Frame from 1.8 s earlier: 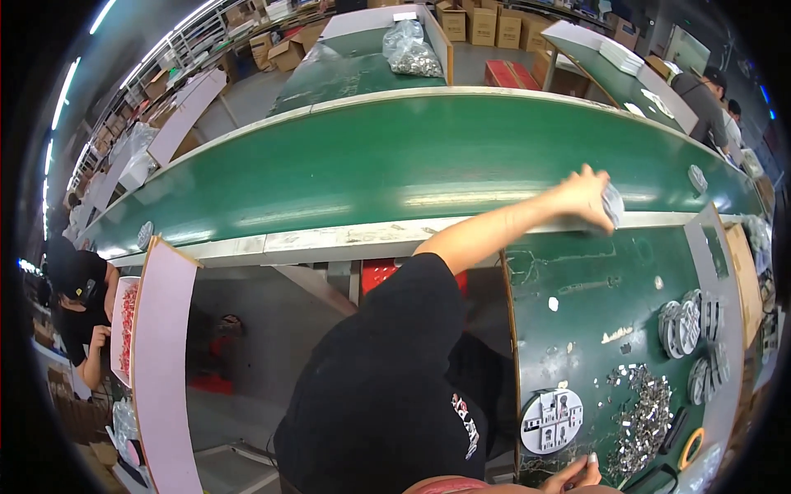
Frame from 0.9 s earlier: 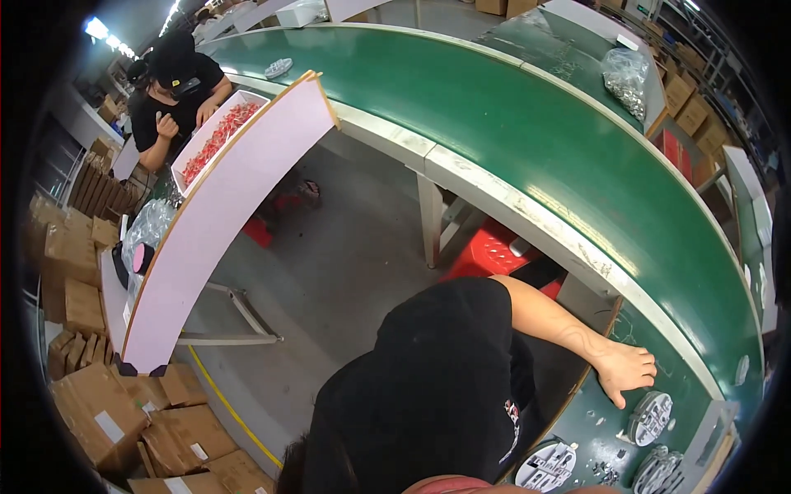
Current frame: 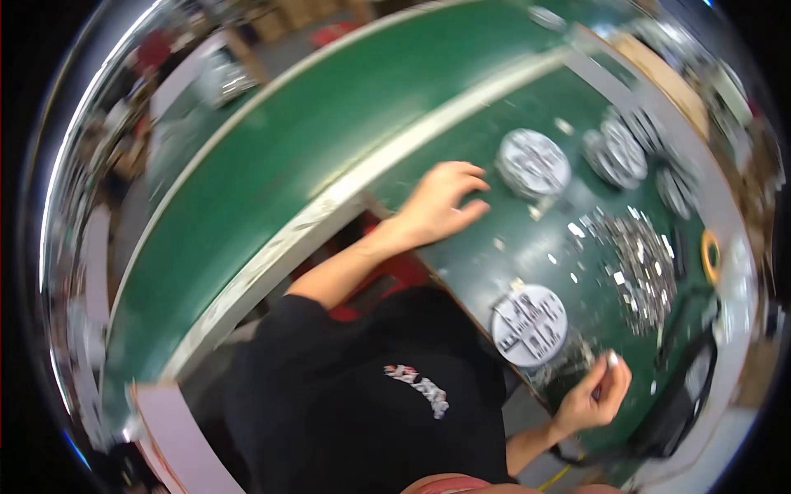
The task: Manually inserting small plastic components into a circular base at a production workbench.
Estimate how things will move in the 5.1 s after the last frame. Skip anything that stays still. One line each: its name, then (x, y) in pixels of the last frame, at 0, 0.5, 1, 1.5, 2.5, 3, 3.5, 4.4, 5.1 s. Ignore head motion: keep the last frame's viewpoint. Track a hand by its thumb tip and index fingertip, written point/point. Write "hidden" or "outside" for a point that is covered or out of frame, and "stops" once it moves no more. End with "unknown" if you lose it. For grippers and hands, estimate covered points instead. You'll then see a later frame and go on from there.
round gray plastic base: (529, 325) (531, 320) (530, 326) (530, 329) (528, 321) (528, 322) (527, 322) (532, 334) (374, 125)
purple-handled screwdriver: hidden (560, 393) (549, 381) (547, 375) (541, 364) (548, 355) (547, 357) hidden (591, 334)
left hand: (479, 209)/(482, 189) (511, 326)/(540, 313) (513, 327)/(531, 320) (512, 332)/(530, 323) (514, 320)/(526, 312) (514, 320)/(527, 312) (510, 322)/(525, 310) (489, 357)/(553, 303) (382, 136)/(338, 110)
right hand: (602, 362)/(609, 355) (542, 362)/(554, 353) (537, 356)/(548, 347) (531, 352)/(545, 342) (534, 340)/(539, 331) (535, 338)/(538, 327) (533, 339)/(536, 326) (593, 358)/(549, 358) (589, 320)/(594, 314)

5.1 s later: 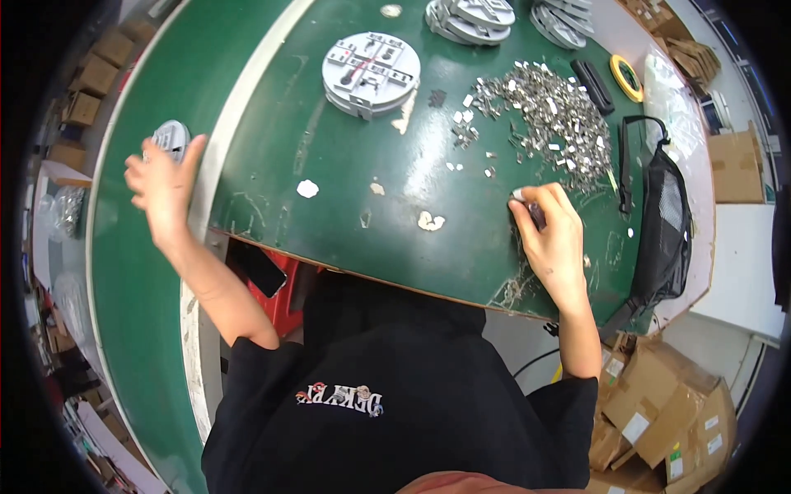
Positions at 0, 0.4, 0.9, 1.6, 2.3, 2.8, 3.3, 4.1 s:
round gray plastic base: (169, 143) (154, 175) stops
round gray plastic base: (371, 68) (383, 65) (380, 104) (449, 249) (449, 254) (448, 252) stops
purple-handled screwdriver: (535, 215) (565, 217) (555, 226) (534, 263) (525, 255) (523, 249) (523, 248) (510, 275)
left hand: (193, 144)/(141, 152) (394, 100)/(353, 38) (383, 154)/(369, 56) (436, 272)/(469, 219) (450, 263)/(456, 260) (448, 265)/(458, 261) (447, 263)/(454, 263) (432, 253)/(442, 247)
right hand: (524, 202)/(527, 192) (532, 212)/(535, 199) (513, 219)/(512, 204) (483, 260)/(485, 250) (477, 266)/(478, 254) (477, 267)/(480, 256) (476, 264)/(480, 256) (472, 261)/(471, 252)

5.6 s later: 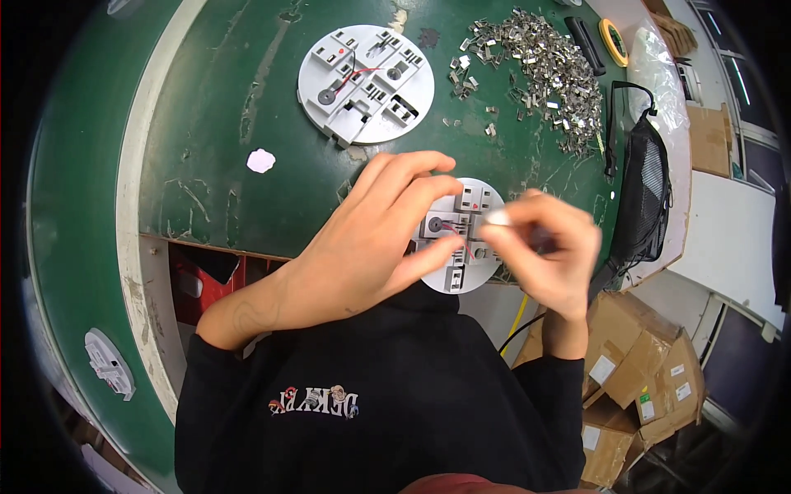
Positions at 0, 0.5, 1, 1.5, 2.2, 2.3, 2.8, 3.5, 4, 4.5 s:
round gray plastic base: (455, 235) (460, 234) (461, 235) outside outside outside hidden hidden hidden hidden
round gray plastic base: (366, 84) (366, 84) (366, 84) (366, 84) (367, 96) (394, 118) (460, 224) stops
purple-handled screwdriver: (541, 240) (527, 233) (510, 226) (617, 231) (525, 147) (534, 146) (565, 229) (551, 215) (537, 225) (496, 267)
left hand: (445, 246)/(452, 201) (448, 292)/(461, 189) (443, 283)/(461, 175) outside (356, 164)/(345, 41) (372, 193)/(378, 60) (418, 279)/(464, 196) (442, 226)/(459, 218) (443, 228)/(458, 217) (433, 231)/(451, 214)
right hand: (494, 228)/(504, 237) (589, 202)/(550, 269) (631, 220)/(583, 273) (609, 194)/(586, 239) (497, 141)/(501, 127) (509, 138)/(512, 131) (511, 218)/(507, 200) (496, 219)/(494, 209) (487, 225)/(486, 216) (485, 230)/(479, 222)

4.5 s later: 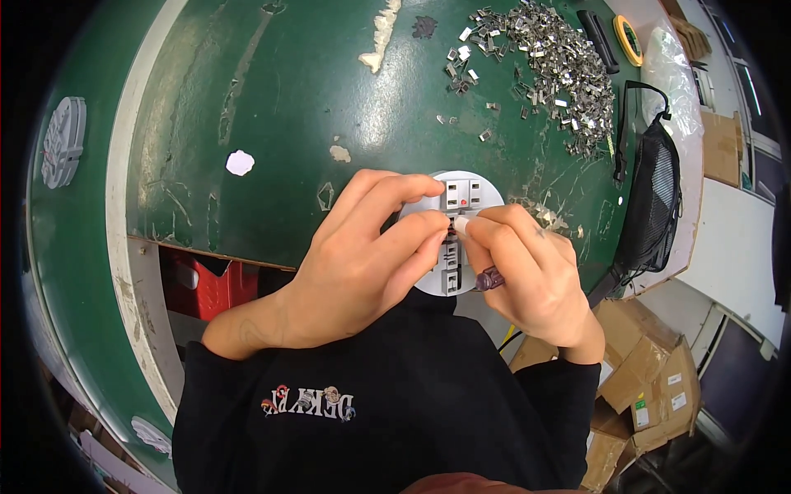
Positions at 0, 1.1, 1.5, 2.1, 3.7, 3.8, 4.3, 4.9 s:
round gray plastic base: (450, 232) (452, 232) (502, 107) outside hidden hidden hidden hidden
round gray plastic base: (62, 142) (62, 142) (62, 142) (62, 142) (489, 254) (486, 254) (473, 242) (467, 236)
purple-handled screwdriver: (489, 279) (495, 225) (608, 242) hidden (532, 153) (535, 155) (559, 177) (561, 229)
left hand: (424, 237)/(442, 222) (444, 290)/(456, 188) unknown
right hand: (480, 237)/(473, 231) (623, 219)/(569, 274) (585, 191)/(540, 265) (661, 244)/(607, 281) (504, 151)/(505, 138) (506, 154)/(508, 140) (513, 176)/(510, 158) (490, 232)/(493, 214)

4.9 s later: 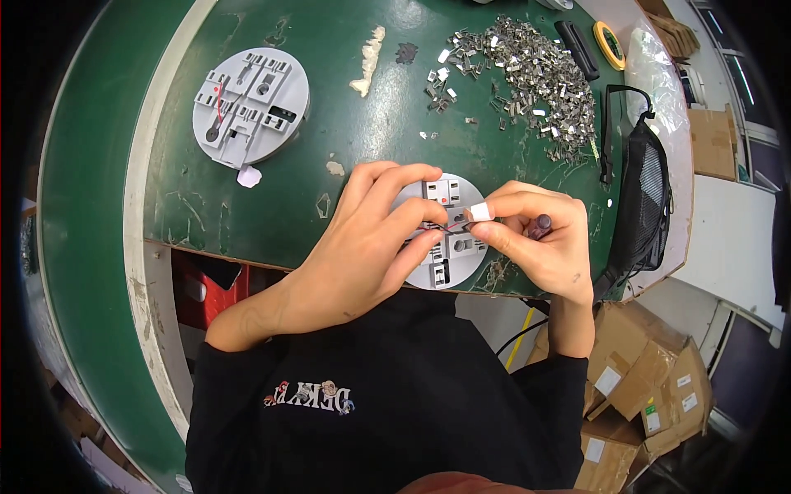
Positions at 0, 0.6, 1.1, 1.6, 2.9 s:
round gray plastic base: (440, 231) (434, 233) (430, 232) stops
purple-handled screwdriver: (539, 227) (530, 228) (531, 218) (521, 212) (488, 261)
right hand: (473, 235)/(474, 218) (470, 233)/(471, 223) (471, 225)/(473, 215) (462, 222)/(465, 214) (461, 226)/(453, 223)

